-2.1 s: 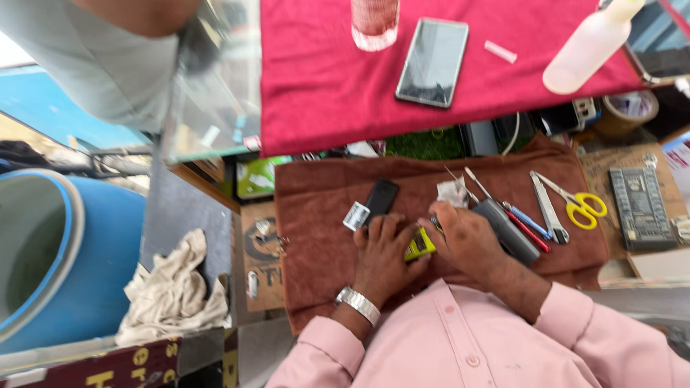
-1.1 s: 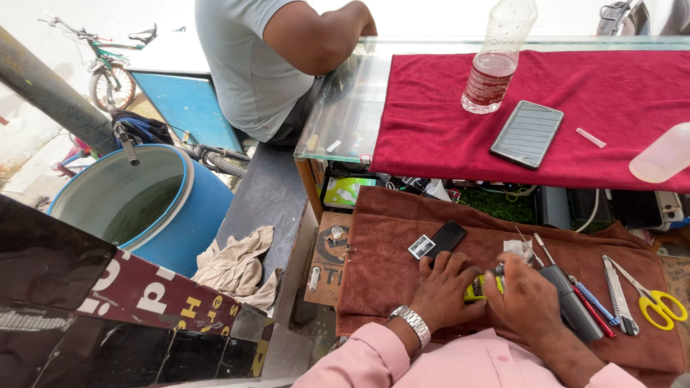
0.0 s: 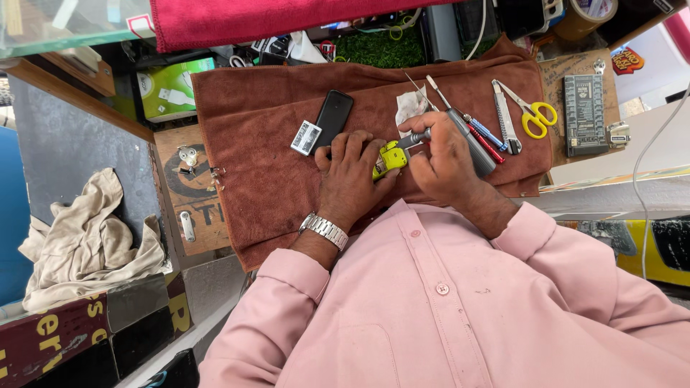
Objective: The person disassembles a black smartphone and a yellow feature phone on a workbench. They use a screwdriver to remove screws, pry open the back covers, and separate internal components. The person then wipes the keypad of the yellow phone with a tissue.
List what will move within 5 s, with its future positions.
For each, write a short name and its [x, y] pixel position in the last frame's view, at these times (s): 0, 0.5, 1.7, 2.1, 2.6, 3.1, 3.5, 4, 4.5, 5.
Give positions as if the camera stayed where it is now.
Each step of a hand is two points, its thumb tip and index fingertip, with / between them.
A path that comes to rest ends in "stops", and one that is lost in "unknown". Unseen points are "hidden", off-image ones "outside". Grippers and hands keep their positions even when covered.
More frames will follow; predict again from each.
yellow feature phone: [387, 161] [391, 158] [375, 169] [375, 169] [375, 169] [375, 169] [375, 169] [385, 184] [389, 178] [386, 172]
black phone back cover: [332, 119] [332, 119] [328, 103] [298, 124] stops
phone battery with white label: [306, 137] [306, 137] hidden hidden [285, 142] [298, 135] [301, 123] stops
grey precision screwdriver: [416, 138] [440, 145] [424, 156] [424, 155] [427, 158] [428, 158] [427, 157] [426, 156] [419, 155] [414, 158]
left hand: [396, 175]/[382, 142] [385, 163]/[383, 157] [329, 134]/[325, 137] [284, 134]/[280, 136] [286, 123]/[279, 122] [303, 140]/[297, 142] [306, 142]/[301, 141] [311, 154]/[302, 145] [403, 192]/[380, 148] [391, 187]/[378, 155]
right hand: [423, 149]/[419, 128] [435, 152]/[451, 133] [412, 159]/[423, 151] [412, 159]/[424, 152] [414, 162]/[429, 153] [414, 162]/[430, 153] [412, 163]/[431, 154] [408, 159]/[426, 153] [406, 159]/[418, 151] [415, 165]/[418, 149]

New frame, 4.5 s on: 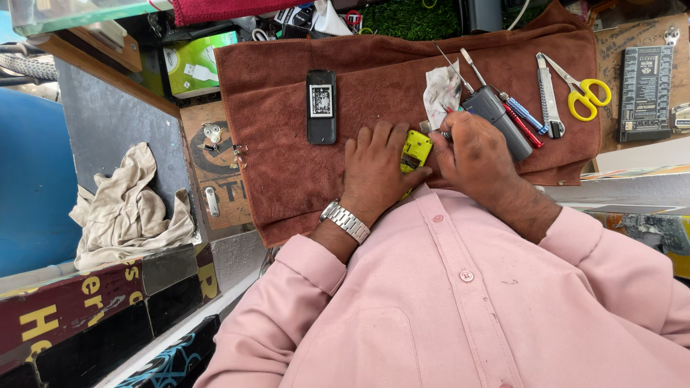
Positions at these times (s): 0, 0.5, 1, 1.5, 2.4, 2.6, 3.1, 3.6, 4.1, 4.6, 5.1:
yellow feature phone: [411, 158] [408, 152] [407, 152] [406, 149] [396, 156] [396, 156] [396, 156] [403, 154] [385, 98] [398, 113] [407, 120]
grey precision screwdriver: [446, 135] [454, 135] [447, 137] [461, 125] [461, 109] [465, 109] [473, 110] [483, 110] stops
thin metal pry tool: [425, 127] [425, 127] [425, 127] [425, 127] [425, 127] [425, 127] [425, 127] [457, 129] [465, 118] [456, 142] [460, 142]
left hand: [426, 173]/[404, 125] [412, 168]/[401, 134] [414, 166]/[401, 131] [418, 163]/[408, 127] [329, 118]/[321, 111] [330, 122]/[321, 116] [348, 130]/[338, 122] [406, 170]/[397, 130] [394, 71]/[399, 72] [410, 83]/[405, 86] [432, 98]/[422, 101]
right hand: [431, 139]/[446, 130] [441, 145]/[446, 128] [460, 148]/[452, 123] [470, 151]/[467, 126] [458, 136]/[459, 134] [447, 137]/[452, 132] [436, 143]/[445, 134] [456, 135]/[464, 130] [478, 116]/[470, 110] [468, 140]/[461, 141] [468, 146]/[460, 143]

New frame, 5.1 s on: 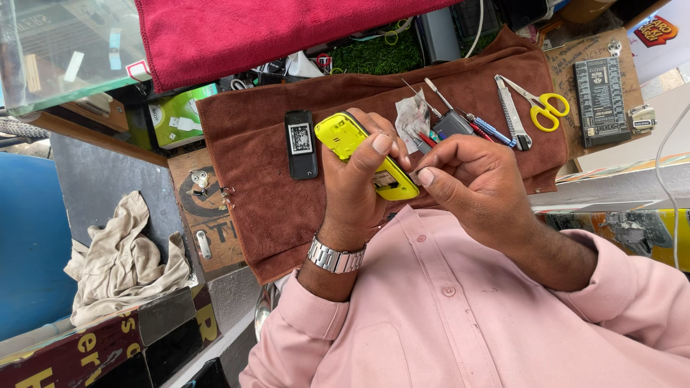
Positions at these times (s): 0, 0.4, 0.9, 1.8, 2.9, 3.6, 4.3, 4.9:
yellow feature phone: [369, 157] [370, 157] [372, 156] [385, 159] [391, 158] [429, 239] [407, 181] [381, 162]
thin metal pry tool: [414, 176] [413, 175] [411, 178] [417, 186] [426, 177] [456, 257] [440, 193] [418, 175]
left hand: [385, 139]/[379, 140] [393, 141]/[386, 138] [403, 142]/[392, 139] [412, 147]/[407, 142] [418, 144]/[412, 140] [446, 224]/[435, 222] [421, 163]/[418, 161] [403, 145]/[397, 149]
right hand: [428, 175]/[421, 171] [424, 180]/[421, 176] [419, 181]/[416, 179] [429, 187]/[422, 185] [432, 178]/[434, 179] [465, 265]/[463, 254] [450, 199]/[448, 198] [424, 182]/[429, 176]

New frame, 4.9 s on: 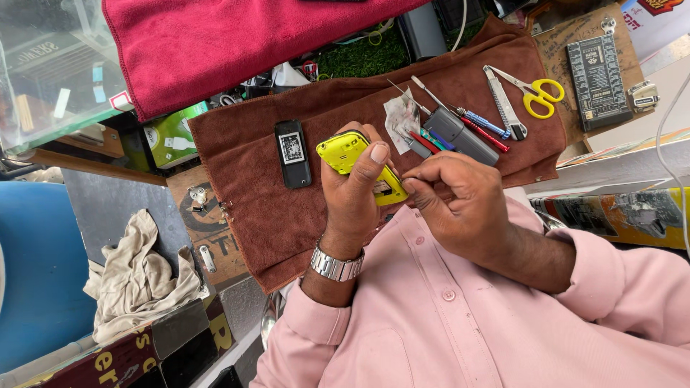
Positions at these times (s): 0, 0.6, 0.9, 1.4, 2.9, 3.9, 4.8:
yellow feature phone: [362, 167] [367, 159] [382, 163] [388, 164] [396, 166] stops
thin metal pry tool: [400, 179] [405, 179] [408, 167] [414, 169] [416, 170] [417, 177] [419, 158]
left hand: [380, 149]/[377, 153] [363, 129]/[364, 127] [383, 136]/[380, 130] [405, 142]/[385, 132] [387, 134]/[393, 136] [384, 138]/[395, 138] [392, 136]/[394, 146]
right hand: [407, 185]/[412, 179] [419, 184]/[412, 179] [427, 172]/[415, 168] [427, 175]/[424, 171] [429, 172]/[424, 172] [423, 184]/[417, 184] [428, 167]/[426, 169]

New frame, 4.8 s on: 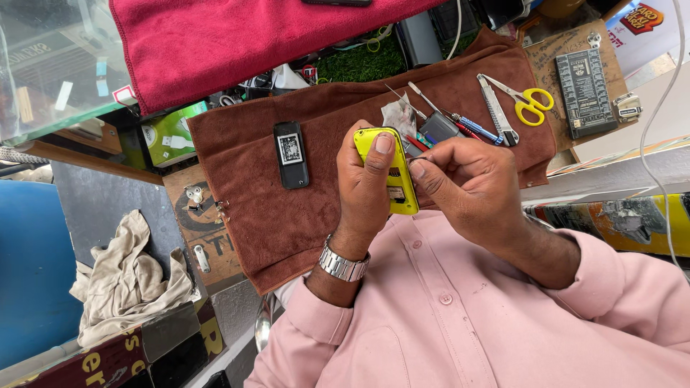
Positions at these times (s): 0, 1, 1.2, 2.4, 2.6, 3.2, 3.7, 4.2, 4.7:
yellow feature phone: [390, 170] [391, 163] [391, 163] [360, 162] [372, 149] [434, 154] [444, 169] [436, 174] [439, 173]
thin metal pry tool: [411, 161] [415, 153] [414, 153] [406, 207] [431, 188] [479, 112] [480, 149] [467, 164] [465, 166]
left hand: [384, 138]/[387, 149] [402, 134]/[396, 147] [402, 135]/[394, 148] [332, 131]/[348, 114] [343, 130]/[349, 115] [441, 172]/[445, 131] [425, 166]/[457, 155] [408, 165]/[449, 163] [417, 168]/[446, 161]
right hand: [420, 169]/[417, 171] [421, 159]/[424, 166] [418, 159]/[421, 166] [412, 192]/[409, 197] [426, 167]/[420, 173] [484, 119]/[478, 119] [488, 147]/[483, 137] [476, 164]/[473, 155] [467, 165]/[474, 155]

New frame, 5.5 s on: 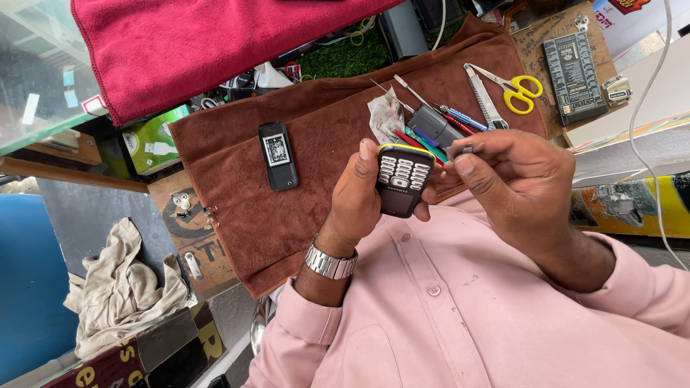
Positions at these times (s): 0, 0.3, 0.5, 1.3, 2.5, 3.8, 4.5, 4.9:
yellow feature phone: [402, 180] [404, 182] [404, 182] [410, 188] [422, 187] [422, 200] [406, 136] [383, 136]
thin metal pry tool: [459, 152] [444, 163] [443, 165] [446, 175] [442, 174] [437, 183] [438, 140] [436, 131]
left hand: [362, 144]/[427, 163] [366, 146]/[424, 165] [367, 150]/[425, 168] [376, 159]/[434, 177] [403, 168]/[433, 182] [415, 174]/[422, 208] [394, 155]/[400, 140] [391, 143]/[353, 115]
right hand: [465, 163]/[457, 152] [462, 160]/[453, 159] [461, 166]/[453, 163] [451, 174]/[447, 178] [454, 172]/[448, 167] [443, 190]/[440, 185] [449, 139]/[444, 138] [448, 133]/[440, 129]

